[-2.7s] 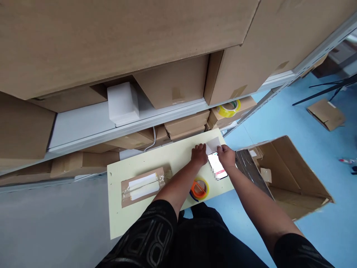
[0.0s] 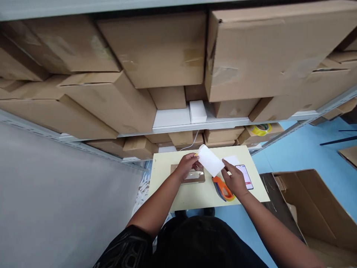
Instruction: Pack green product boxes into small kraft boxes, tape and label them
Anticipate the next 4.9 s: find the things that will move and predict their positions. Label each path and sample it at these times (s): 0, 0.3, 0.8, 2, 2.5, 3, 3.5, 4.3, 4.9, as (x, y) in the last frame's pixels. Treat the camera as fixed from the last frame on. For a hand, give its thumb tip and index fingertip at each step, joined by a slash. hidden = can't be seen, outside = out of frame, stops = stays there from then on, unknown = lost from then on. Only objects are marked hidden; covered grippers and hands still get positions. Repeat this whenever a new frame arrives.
white adhesive label: (211, 160) (196, 165) (173, 181) (159, 183) (163, 178) (154, 180) (156, 178) (185, 171) (189, 172)
label backing paper: hidden hidden hidden (149, 183) (150, 182) (116, 200) hidden hidden hidden
left hand: (200, 156)/(200, 159) (183, 169)/(186, 171) (148, 182)/(151, 183) (157, 186)/(160, 189) (146, 183)/(147, 185) (110, 205)/(113, 207) unknown
right hand: (224, 169)/(221, 161) (201, 172)/(199, 169) (174, 184)/(178, 181) (161, 181)/(164, 183) (165, 175)/(167, 179) (154, 179)/(158, 181) (162, 179)/(166, 179) (195, 176)/(196, 176) (199, 176)/(197, 176)

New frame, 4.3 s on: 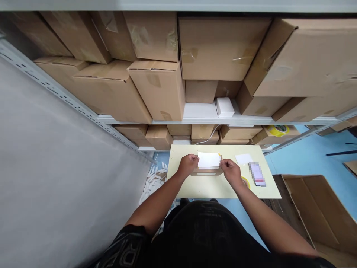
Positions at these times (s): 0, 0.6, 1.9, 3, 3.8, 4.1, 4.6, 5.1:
white adhesive label: (209, 159) (206, 162) (208, 162) (277, 164) (353, 201) (337, 195) (319, 226) (319, 226)
small taped kraft box: (207, 167) (207, 167) (207, 165) (282, 170) (355, 202) (339, 198) (321, 227) (321, 227)
left hand: (199, 159)/(198, 161) (198, 162)/(198, 164) (195, 164)/(195, 163) (289, 164)/(284, 160) outside outside outside (324, 158)/(316, 160)
right hand: (220, 163)/(220, 164) (219, 166)/(216, 166) (220, 161)/(220, 165) (345, 196)/(322, 190) outside outside outside (351, 182)/(343, 186)

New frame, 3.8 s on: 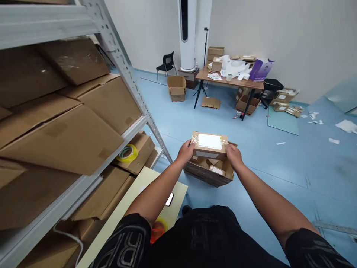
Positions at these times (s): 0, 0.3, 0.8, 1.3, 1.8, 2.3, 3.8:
white adhesive label: (210, 141) (207, 142) (220, 167) (220, 167) hidden hidden hidden
small taped kraft box: (209, 145) (208, 145) (220, 168) (220, 168) hidden hidden hidden
left hand: (193, 142)/(195, 141) (197, 135)/(196, 134) (191, 132)/(192, 136) (166, 157)/(168, 159) (132, 229)/(135, 224) (126, 260)/(129, 254) outside
right hand: (227, 143)/(222, 145) (224, 138)/(222, 140) (215, 133)/(215, 138) (193, 146)/(195, 150) (167, 185)/(165, 186) (169, 192)/(165, 193) outside

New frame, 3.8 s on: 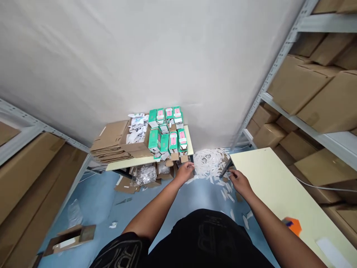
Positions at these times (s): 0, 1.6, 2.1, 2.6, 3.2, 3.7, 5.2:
green product box: (155, 139) (148, 131) (152, 126) (182, 119) (277, 147) (310, 171) (328, 165)
left hand: (193, 166)/(194, 165) (156, 144)/(150, 145) (159, 145)/(156, 143) (185, 142)/(188, 138) (242, 152)/(240, 155) (276, 171)/(276, 170) (282, 170)/(287, 172)
right hand: (230, 175)/(228, 172) (181, 141)/(180, 143) (164, 131)/(166, 133) (194, 132)/(196, 131) (266, 159)/(268, 157) (281, 182)/(292, 180) (294, 191)/(296, 188)

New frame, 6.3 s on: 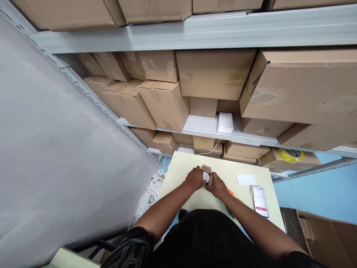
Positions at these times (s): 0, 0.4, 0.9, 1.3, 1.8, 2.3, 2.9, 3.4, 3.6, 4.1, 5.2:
green product box: (206, 177) (206, 177) (204, 174) (202, 178) (197, 186) stops
white bottle with pale blue lid: (206, 177) (207, 177) (200, 172) (198, 173) (199, 171) (212, 175) (214, 175) (209, 175) (204, 171) (203, 170) (205, 174)
left hand: (205, 182)/(204, 175) (208, 184)/(205, 175) (201, 179)/(200, 165) (185, 171)/(186, 168) (181, 175)/(189, 172) (200, 183)/(202, 175) (206, 186)/(211, 176) (197, 178)/(212, 179) (198, 183)/(202, 174) (189, 173)/(203, 174) (198, 179)/(207, 173)

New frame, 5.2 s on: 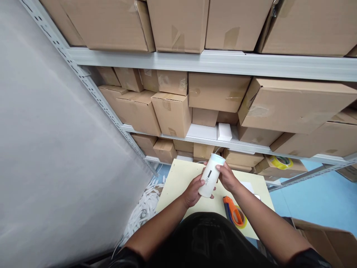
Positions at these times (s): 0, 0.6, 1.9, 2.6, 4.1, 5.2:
left hand: (204, 180)/(211, 175) (207, 185)/(210, 171) (204, 175)/(203, 172) (204, 177)/(203, 173) (205, 180)/(208, 177) (205, 183)/(208, 176)
right hand: (216, 165)/(212, 159) (211, 173)/(213, 160) (210, 182)/(211, 172) (210, 185)/(210, 175) (211, 187)/(208, 179) (214, 185)/(213, 180)

